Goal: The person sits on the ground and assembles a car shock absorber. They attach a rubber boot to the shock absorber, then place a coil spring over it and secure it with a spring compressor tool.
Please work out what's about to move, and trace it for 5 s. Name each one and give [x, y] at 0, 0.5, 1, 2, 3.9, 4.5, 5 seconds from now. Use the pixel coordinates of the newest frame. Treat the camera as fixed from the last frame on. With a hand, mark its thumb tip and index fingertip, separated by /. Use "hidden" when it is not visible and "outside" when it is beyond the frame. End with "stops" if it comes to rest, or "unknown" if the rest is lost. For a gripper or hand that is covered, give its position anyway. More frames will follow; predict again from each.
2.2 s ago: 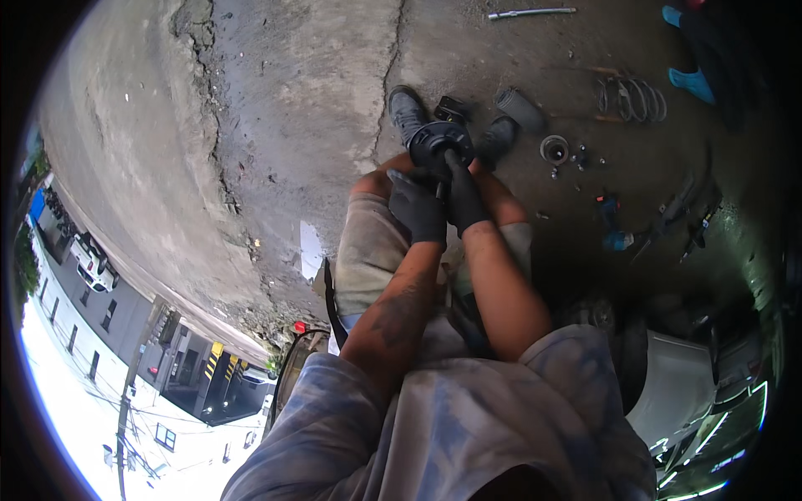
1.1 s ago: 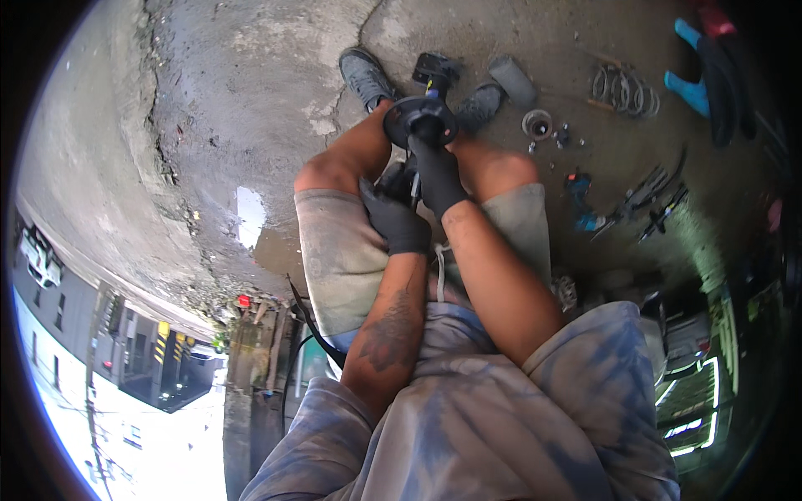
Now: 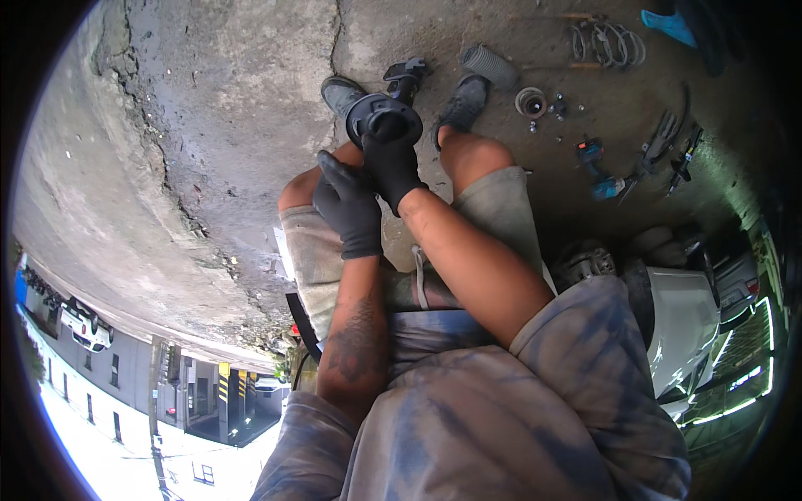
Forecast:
left hand: [326, 157]/[361, 174] [318, 153]/[350, 162] [328, 153]/[346, 164] [320, 144]/[337, 151] [328, 143]/[342, 142] [324, 143]/[335, 144] [329, 176]/[342, 168]
right hand: [365, 141]/[380, 141] [380, 141]/[361, 165] [361, 203]/[352, 202] [357, 195]/[354, 186] [427, 127]/[388, 124] [402, 121]/[373, 119] [424, 116]/[400, 122]

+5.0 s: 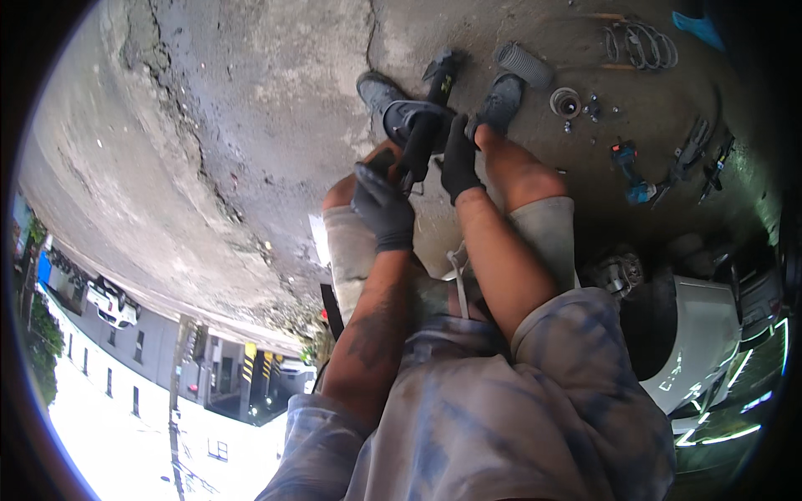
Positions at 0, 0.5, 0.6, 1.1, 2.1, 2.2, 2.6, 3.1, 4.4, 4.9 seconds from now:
black shock absorber strut: [422, 128] [425, 130] [424, 128] [420, 128] [429, 130] [430, 129] [432, 137] [434, 145] [428, 125] [438, 127]
left hand: [366, 172]/[379, 164] [371, 180]/[388, 165] [373, 176]/[391, 162] [384, 169]/[395, 166] [388, 183]/[411, 164] [390, 184]/[417, 164] [394, 183]/[421, 165] [401, 184]/[408, 169] [401, 152]/[368, 129] [408, 163]/[383, 135]
right hand: [460, 116]/[437, 120] [469, 127]/[461, 127] [456, 123]/[440, 118] [450, 128]/[442, 124] [435, 134]/[422, 148] [444, 135]/[426, 150] [448, 145]/[430, 154] [442, 156]/[428, 165] [423, 125]/[402, 132] [434, 131]/[415, 139]

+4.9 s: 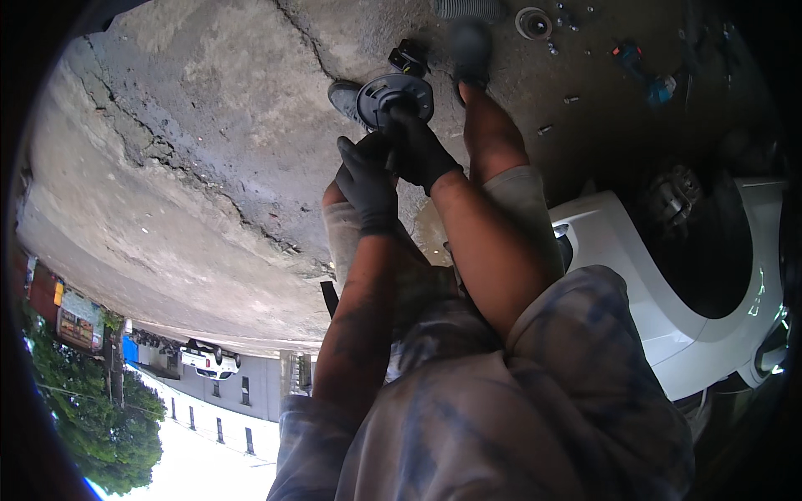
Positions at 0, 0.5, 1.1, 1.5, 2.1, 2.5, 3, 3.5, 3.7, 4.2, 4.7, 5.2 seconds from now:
black shock absorber strut: [397, 106] [392, 102] [398, 108] [397, 105] [394, 106] [392, 106] [392, 104] [397, 90] [397, 92] [391, 99] [365, 98] [354, 99]
left hand: [381, 152]/[349, 137] [379, 149]/[337, 137] [349, 136]/[369, 132] [345, 128]/[373, 131] [366, 138]/[357, 129] [359, 137]/[353, 131] [353, 123]/[368, 132] [351, 100]/[368, 108] [303, 116]/[314, 101] [350, 199]/[337, 178] [320, 151]/[335, 123] [375, 137]/[369, 108]
right hand: [395, 111]/[382, 126] [376, 104]/[370, 114] [389, 109]/[372, 147] [383, 109]/[365, 146] [390, 107]/[367, 131] [388, 108]/[365, 137] [376, 113]/[350, 133] [360, 111]/[354, 120] [382, 99]/[387, 119] [388, 106]/[383, 126] [385, 129]/[386, 106] [393, 143]/[382, 102]

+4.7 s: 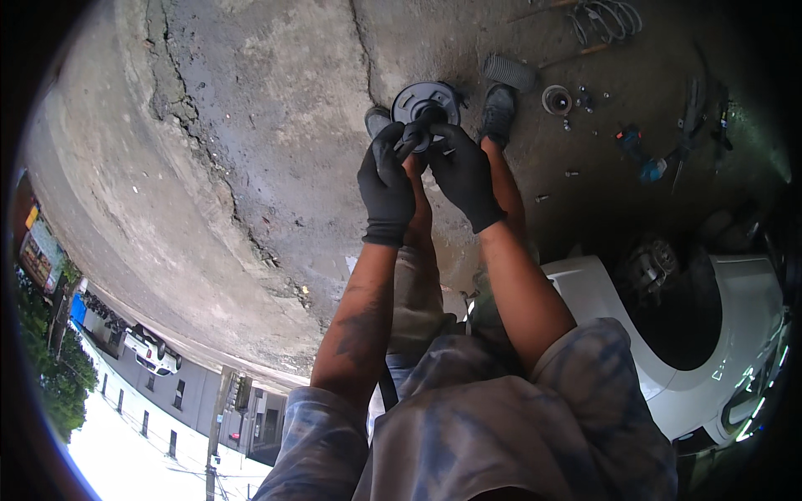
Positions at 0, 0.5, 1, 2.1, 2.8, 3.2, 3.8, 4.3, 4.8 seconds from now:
black shock absorber strut: [427, 116] [422, 113] [444, 135] [440, 124] [453, 125] [456, 117] [464, 112] [464, 106] [466, 106]
left hand: [384, 143]/[399, 127] [440, 145]/[439, 121] [419, 139]/[404, 119] [418, 131]/[419, 130] [422, 131]/[423, 130] [436, 137]/[435, 137] [424, 123]/[426, 122] [408, 120]/[407, 127] [469, 178]/[468, 178]
right hand: [430, 151]/[436, 132] [435, 163]/[439, 125] [466, 178]/[461, 162] [461, 163]/[464, 147] [463, 147]/[476, 131] [469, 129]/[479, 119] [476, 120]/[484, 105] [473, 114]/[483, 98] [478, 112]/[486, 96]

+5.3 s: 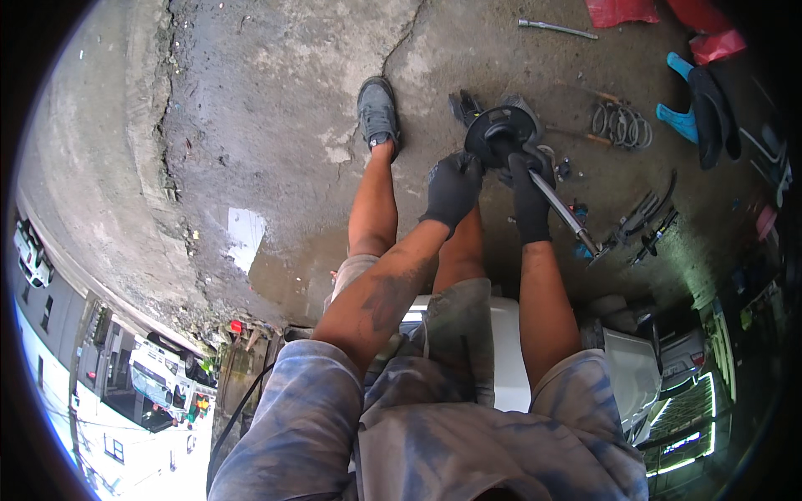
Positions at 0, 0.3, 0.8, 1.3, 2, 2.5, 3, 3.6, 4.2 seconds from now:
left hand: [479, 163]/[477, 166] [455, 148]/[450, 143] [465, 164]/[459, 152] [486, 151]/[480, 143] [476, 169]/[476, 172] [475, 144]/[470, 132] [491, 173]/[493, 173] [476, 159]/[469, 158] [475, 127]/[477, 115]
right hand: [515, 157]/[525, 146] [511, 158]/[522, 146] [514, 160]/[525, 146] [548, 144]/[545, 140] [527, 158]/[535, 151] [535, 153]/[539, 146] stops

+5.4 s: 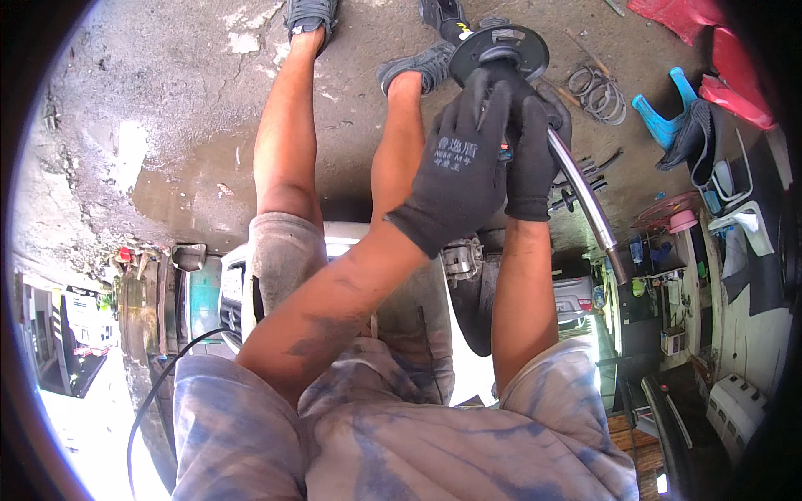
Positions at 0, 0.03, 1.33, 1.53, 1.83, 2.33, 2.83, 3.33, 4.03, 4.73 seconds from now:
black shock absorber strut: [503, 68] [502, 67] [498, 73] [511, 68] [558, 51] [606, 12] [602, 14] [614, 16] outside outside
left hand: [494, 153]/[508, 96] [496, 149]/[516, 93] [424, 41]/outside [481, 139]/[528, 58] [508, 95]/[553, 31] [513, 32]/outside outside outside unknown
right hand: [531, 103]/[538, 93] [530, 103]/[537, 93] [497, 103]/[516, 93] [495, 99]/[529, 81] [550, 94]/[577, 69] [618, 63]/[631, 23] [616, 45]/[628, 42] [650, 62]/[651, 53] [666, 3]/[673, 17] outside/[652, 10]

